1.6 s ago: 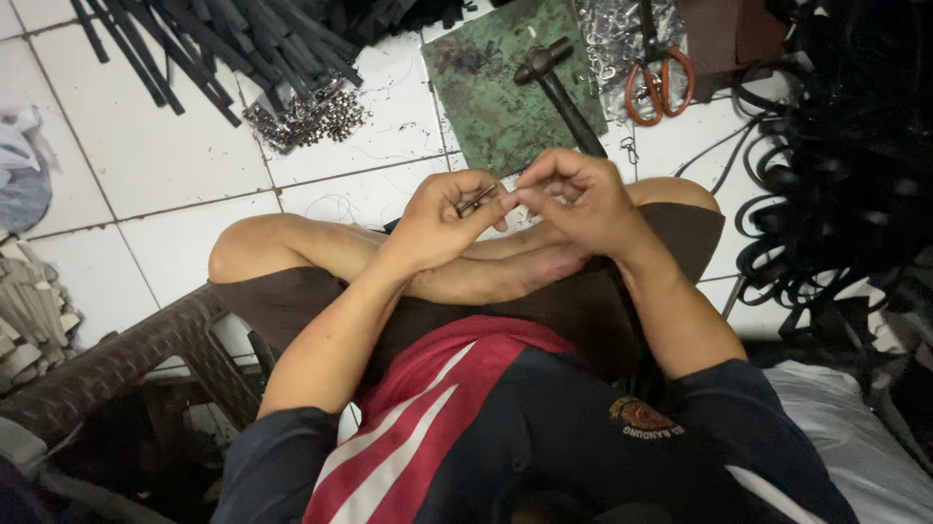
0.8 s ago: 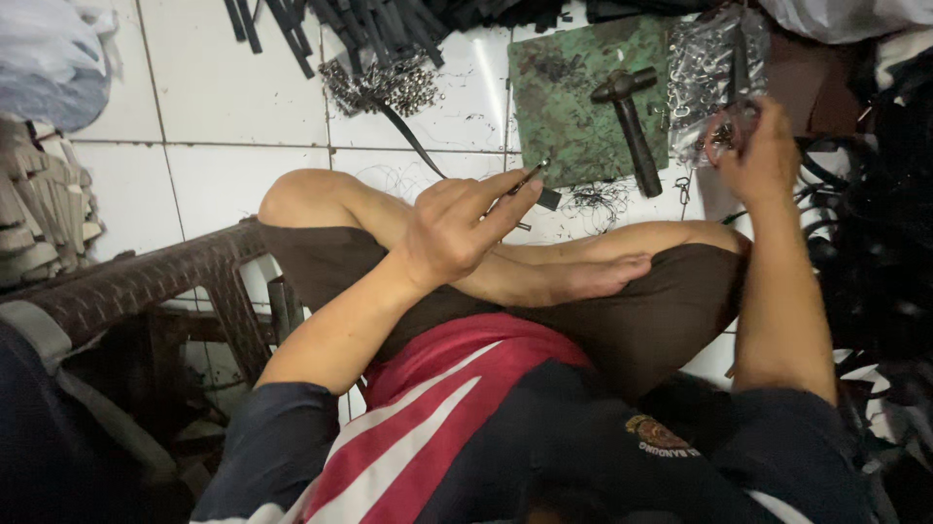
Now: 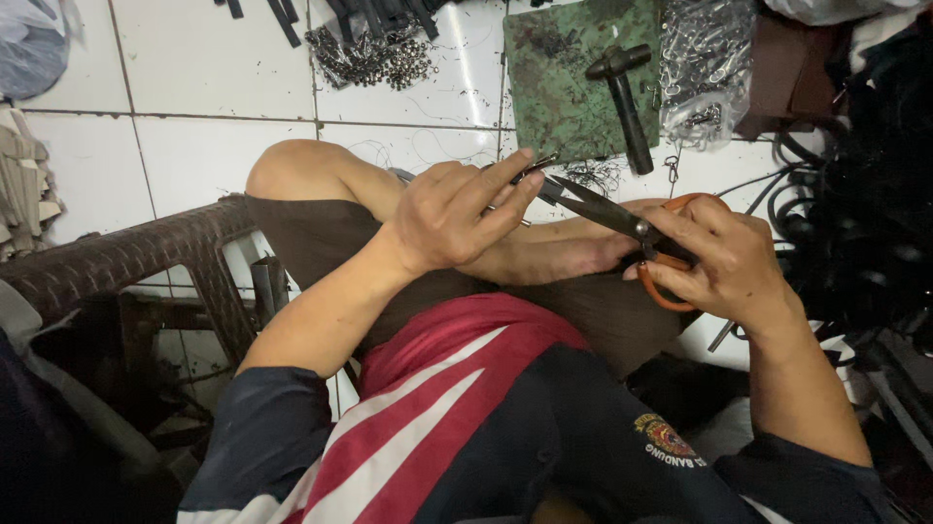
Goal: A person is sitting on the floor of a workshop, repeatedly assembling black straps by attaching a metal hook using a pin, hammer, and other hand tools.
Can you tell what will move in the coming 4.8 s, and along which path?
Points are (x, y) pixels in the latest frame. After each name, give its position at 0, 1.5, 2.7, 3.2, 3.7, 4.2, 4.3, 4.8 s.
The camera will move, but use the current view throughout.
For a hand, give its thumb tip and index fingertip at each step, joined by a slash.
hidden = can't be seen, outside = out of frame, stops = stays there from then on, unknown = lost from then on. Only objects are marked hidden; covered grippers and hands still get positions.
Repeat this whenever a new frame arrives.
orange-handled scissors: (641, 233) (668, 229) (705, 84) (721, 86) stops
black strap: (402, 176) (428, 165) (552, 158) (579, 169) (586, 166) (579, 187) (573, 181) (567, 186)
metal snap hook: (544, 162) (542, 155) (529, 148) (550, 159) (552, 161) (603, 183) stops
metal pin tool: hidden (513, 224) (517, 160) (532, 166) (535, 163) (550, 175) (546, 174) (539, 174)
left hand: (515, 187)/(536, 181) (509, 195)/(538, 179) (554, 159)/(555, 159) (570, 185)/(563, 167) (560, 176)/(563, 173) (571, 192)/(571, 208) (571, 199)/(570, 209) (562, 195)/(565, 204)
right hand: (642, 266)/(645, 211) (669, 265)/(669, 207) (705, 109)/(718, 74) (597, 161)/(599, 169) (624, 161)/(599, 166) (581, 195)/(584, 168) stops

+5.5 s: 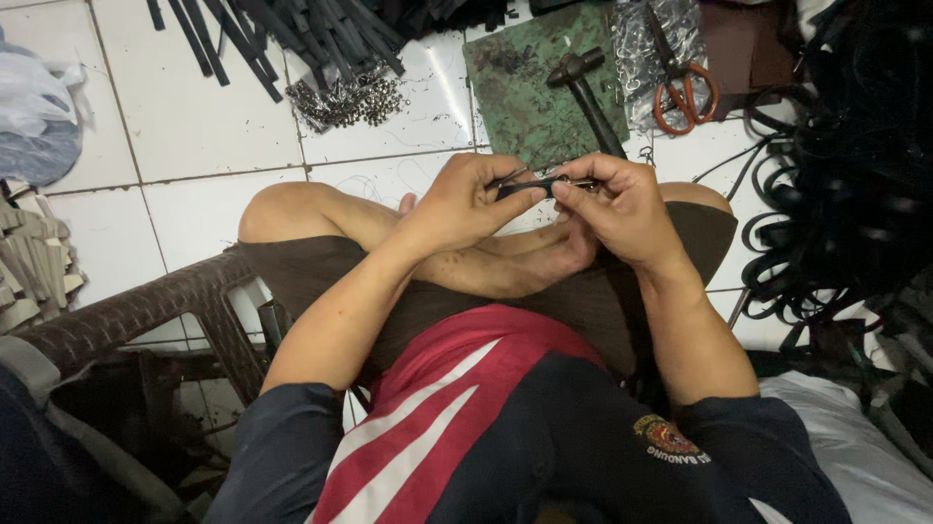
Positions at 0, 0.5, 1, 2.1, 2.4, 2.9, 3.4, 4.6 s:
black strap: (528, 186) (478, 149) (383, 141) (380, 134) (383, 134) (382, 132) (378, 133) (391, 159)
metal snap hook: (579, 183) (557, 134) (520, 110) (492, 110) (495, 110) (495, 107) (498, 115) (504, 117)
metal pin tool: (507, 178) (403, 153) (236, 167) hidden hidden hidden (458, 112) (474, 123)
left hand: (533, 196)/(534, 194) (437, 158)/(430, 164) (258, 171)/(251, 176) (464, 144)/(463, 133) (462, 153)/(462, 144) (401, 111)/(396, 107) (478, 121)/(477, 109) (490, 131)/(490, 128)
right hand: (554, 191)/(553, 176) (546, 135)/(545, 135) (504, 111)/(504, 113) (487, 110)/(501, 113) (485, 110)/(498, 112) (486, 108)/(499, 109) (494, 115)/(498, 117) (500, 123)/(501, 124)

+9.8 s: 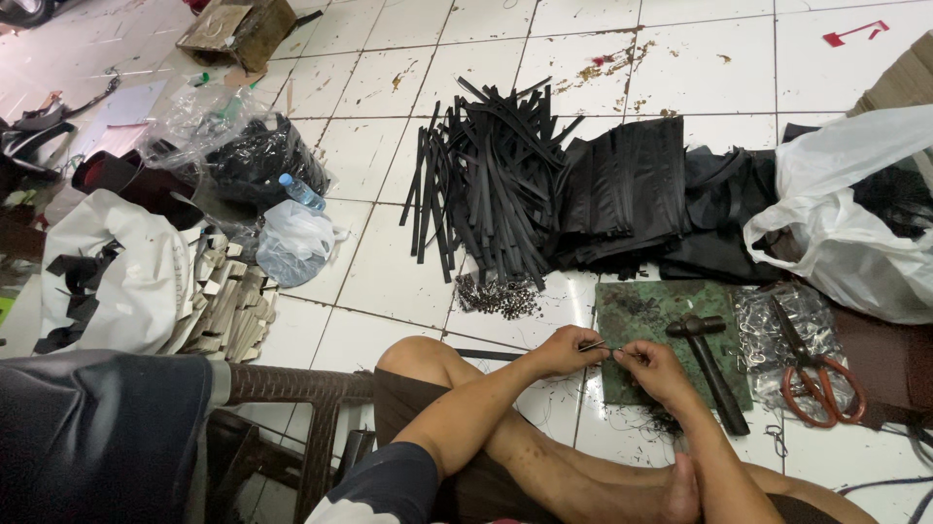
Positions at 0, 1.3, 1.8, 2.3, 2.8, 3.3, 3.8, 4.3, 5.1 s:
black strap: (509, 357) (510, 359) (508, 359) (521, 379) (516, 366) (522, 360) (518, 367) (516, 359) (511, 364)
metal snap hook: (620, 351) (623, 353) (620, 350) (629, 381) (622, 362) (621, 355) (614, 356) (617, 347) (629, 353)
metal pin tool: (590, 345) (592, 345) (592, 341) (597, 370) (589, 354) (592, 343) (592, 350) (597, 343) (599, 345)
right hand: (617, 352)/(619, 356) (616, 356)/(620, 361) (620, 352)/(622, 354) (632, 375)/(636, 377) (626, 362)/(637, 369) (619, 357)/(629, 353) (616, 356)/(617, 349) (611, 355)/(613, 347) (619, 351)/(619, 350)

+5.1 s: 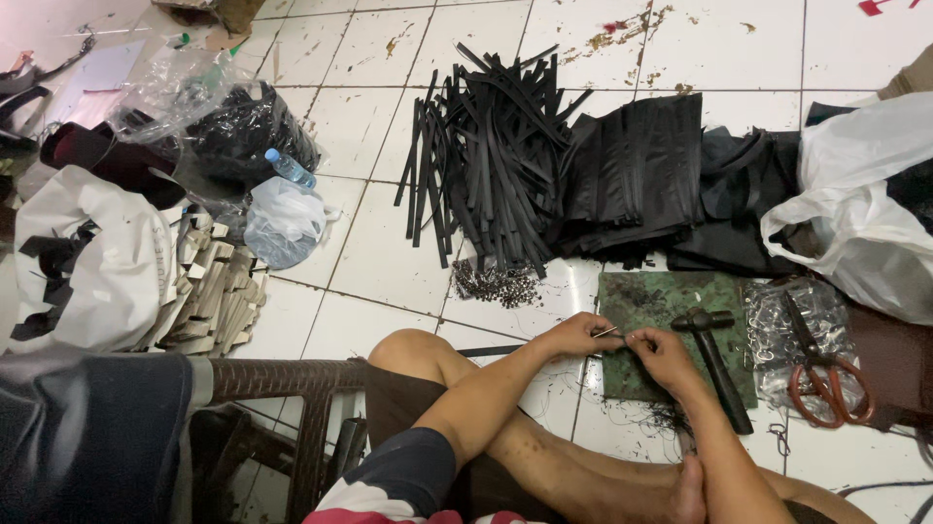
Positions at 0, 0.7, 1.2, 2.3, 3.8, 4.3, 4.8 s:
black strap: (512, 349) (520, 352) (519, 349) (515, 345) (510, 329) (520, 324) (579, 331)
metal pin tool: (605, 332) (603, 342) (596, 340) (590, 336) (589, 327) (422, 296) (541, 320)
left hand: (619, 341)/(620, 339) (615, 350)/(610, 348) (609, 345)/(600, 348) (608, 343)/(591, 342) (591, 338)/(587, 329) (441, 308)/(424, 310) (556, 328)/(551, 322)
right hand: (625, 338)/(625, 336) (629, 349)/(634, 354) (625, 348)/(635, 353) (624, 343)/(636, 348) (618, 337)/(632, 342) (616, 341)/(633, 348) (621, 335)/(637, 342)

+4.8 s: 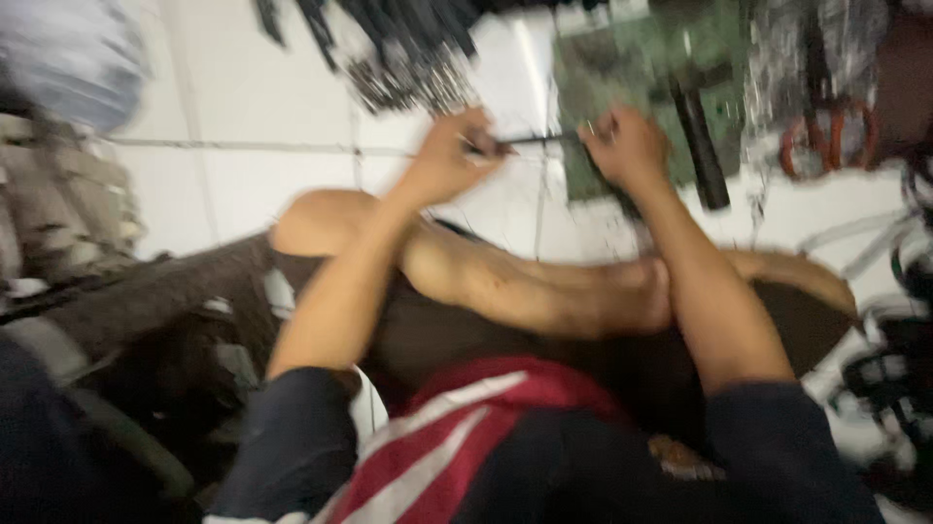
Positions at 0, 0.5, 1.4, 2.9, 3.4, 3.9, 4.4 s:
black strap: (528, 140) (478, 127) (484, 122) (530, 145) (530, 133) (471, 139) (478, 139)
metal pin tool: (474, 143) hidden hidden (516, 109) (517, 112) (536, 118) (545, 121)
left hand: (496, 150)/(489, 143) (544, 144)/(553, 112) (548, 140)/(555, 119) (530, 104)/(528, 97) (535, 118)/(532, 123) (553, 128)/(547, 129) (558, 128)/(558, 127)

